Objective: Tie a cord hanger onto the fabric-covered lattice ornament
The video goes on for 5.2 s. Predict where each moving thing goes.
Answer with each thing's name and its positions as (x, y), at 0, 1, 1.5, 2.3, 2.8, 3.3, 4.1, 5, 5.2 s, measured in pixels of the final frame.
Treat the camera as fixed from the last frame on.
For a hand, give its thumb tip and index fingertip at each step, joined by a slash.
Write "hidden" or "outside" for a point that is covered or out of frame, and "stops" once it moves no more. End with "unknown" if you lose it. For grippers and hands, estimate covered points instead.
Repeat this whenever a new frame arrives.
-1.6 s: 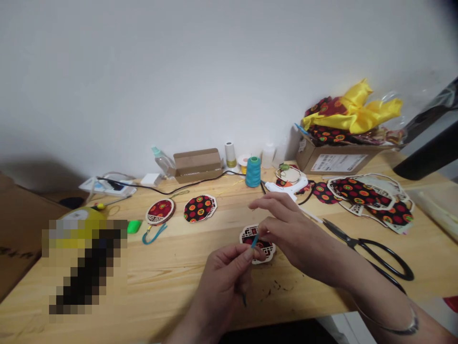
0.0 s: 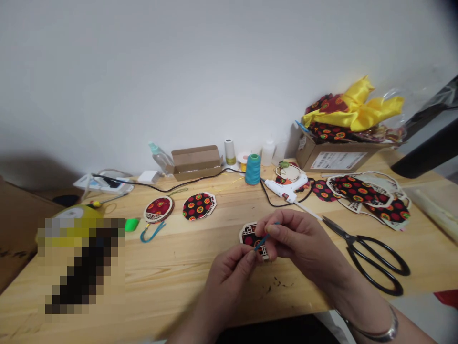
teal cord: (260, 243) (243, 250) (244, 273) (241, 290) (245, 293) (246, 296) stops
large black scissors: (361, 247) (361, 247) (361, 247) (361, 247) (360, 246) (362, 272) hidden (288, 279) (288, 280)
left hand: (258, 252)/(264, 265) (251, 254)/(258, 273) (247, 244)/(251, 250) (243, 240)/(248, 244) (245, 244)/(249, 249) (247, 249)/(252, 255) (249, 255)/(256, 265) stops
right hand: (266, 227)/(266, 233) (266, 296)/(246, 306) outside outside (366, 252)/(361, 247) (353, 277)/(348, 265) unknown

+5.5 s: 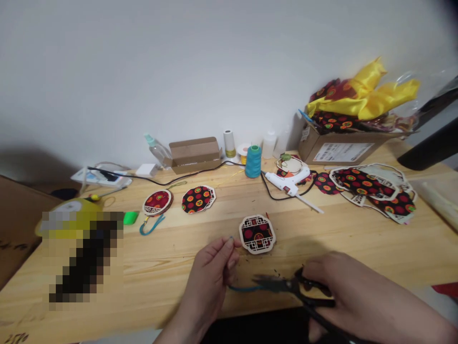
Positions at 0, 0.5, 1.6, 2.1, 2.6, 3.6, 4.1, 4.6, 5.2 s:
teal cord: (239, 289) (240, 290) (244, 291) (245, 293) (233, 290) (228, 292) (233, 286) (245, 280) (242, 280)
large black scissors: (304, 291) hidden (347, 242) stops
left hand: (237, 239)/(241, 245) (227, 232)/(245, 238) (256, 258)/(269, 252) (255, 260)/(260, 276) (233, 243)/(238, 249) (228, 243)/(232, 250) (233, 232)/(240, 237) (244, 230)/(252, 234) (243, 230)/(250, 232)

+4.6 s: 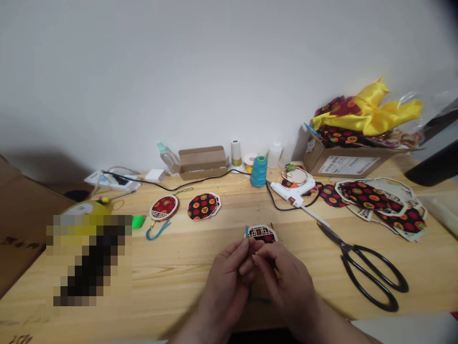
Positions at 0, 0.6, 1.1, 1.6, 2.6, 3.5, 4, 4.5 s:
teal cord: (251, 291) (248, 292) (247, 292) (248, 294) (248, 297) (249, 295) (254, 290) (272, 237)
left hand: (250, 240)/(258, 244) (249, 239)/(256, 241) (247, 238)/(255, 239) (249, 239)/(257, 240) (247, 242)/(256, 242) (252, 244)/(259, 247) (263, 256)/(269, 264) (251, 247)/(257, 239)
right hand: (260, 257)/(256, 261) (260, 259)/(256, 260) (256, 258)/(252, 250) (257, 255)/(253, 261) (256, 256)/(252, 264) (265, 243)/(260, 233) (263, 244)/(266, 252) (290, 222)/(295, 231)

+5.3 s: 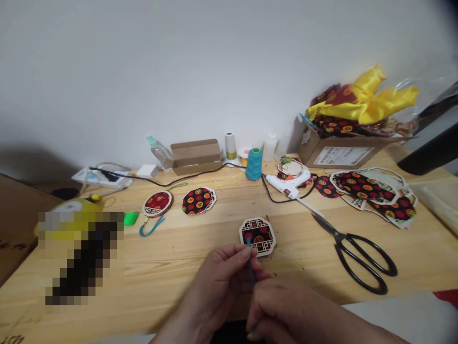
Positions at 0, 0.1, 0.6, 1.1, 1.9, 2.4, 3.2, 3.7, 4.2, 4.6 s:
teal cord: (252, 268) (253, 267) (245, 287) (238, 291) (242, 292) (246, 293) (243, 292) (241, 292) (243, 294) (245, 294)
large black scissors: (350, 244) (350, 244) (350, 244) (350, 244) (359, 248) (349, 243) (282, 194) (297, 260) (293, 273) (287, 269)
white hot glue gun: (288, 184) (288, 184) (288, 184) (288, 184) (289, 182) (279, 195) (293, 179) (292, 183) stops
left hand: (252, 250)/(256, 258) (252, 249)/(254, 258) (247, 238)/(249, 241) (248, 241)/(251, 242) (245, 238)/(250, 240) (248, 239)/(252, 242) (246, 240)/(249, 242) (244, 239)/(249, 242) (249, 247)/(255, 253) (251, 250)/(256, 259)
right hand: (256, 328)/(250, 335) (256, 340)/(249, 343) outside outside (359, 267)/(353, 255) (324, 239)/(333, 248) (276, 206)/(285, 204) (298, 284)/(290, 261) (283, 288)/(288, 284) (277, 286)/(282, 283)

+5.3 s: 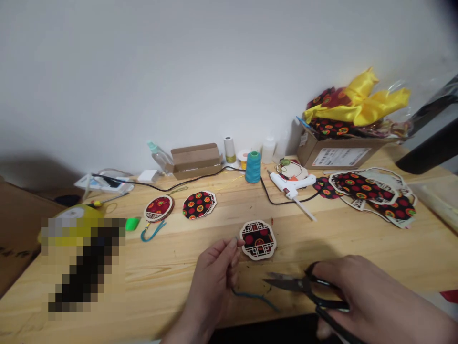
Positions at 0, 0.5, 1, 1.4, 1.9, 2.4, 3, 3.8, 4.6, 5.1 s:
teal cord: (243, 294) (243, 295) (247, 296) (248, 299) (247, 297) (238, 294) (229, 276) (232, 288) (242, 284) (243, 282)
large black scissors: (313, 291) (360, 248) stops
left hand: (241, 240)/(244, 245) (218, 229)/(253, 234) (224, 239)/(256, 235) (247, 256)/(257, 240) (257, 258)/(262, 266) (241, 247)/(244, 255) (233, 249)/(237, 256) (236, 242)/(243, 243) (244, 243)/(249, 241) (241, 239)/(249, 237)
right hand: (325, 309)/(327, 304) (350, 241)/(350, 242) (248, 264)/(243, 261) (250, 255)/(258, 265) (252, 251)/(259, 262) (263, 211)/(254, 214) (243, 158)/(243, 163) (248, 232)/(244, 239) (251, 252)/(241, 256) (251, 254)/(244, 261)

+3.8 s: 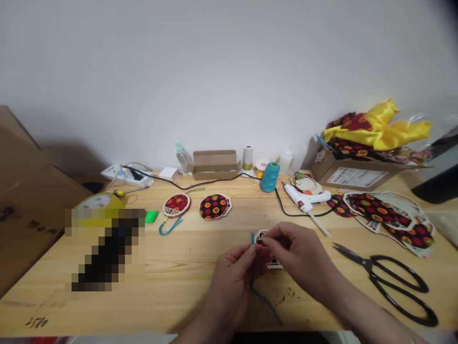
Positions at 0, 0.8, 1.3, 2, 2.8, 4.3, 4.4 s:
teal cord: (253, 289) (264, 286) (265, 285) (264, 283) (263, 281) hidden (242, 267)
right hand: (269, 237)/(265, 243) (271, 257)/(260, 259) (270, 259)/(261, 265) (268, 260)/(262, 269) (269, 262)/(265, 272) (338, 80)/(331, 74) (328, 148)/(312, 141)

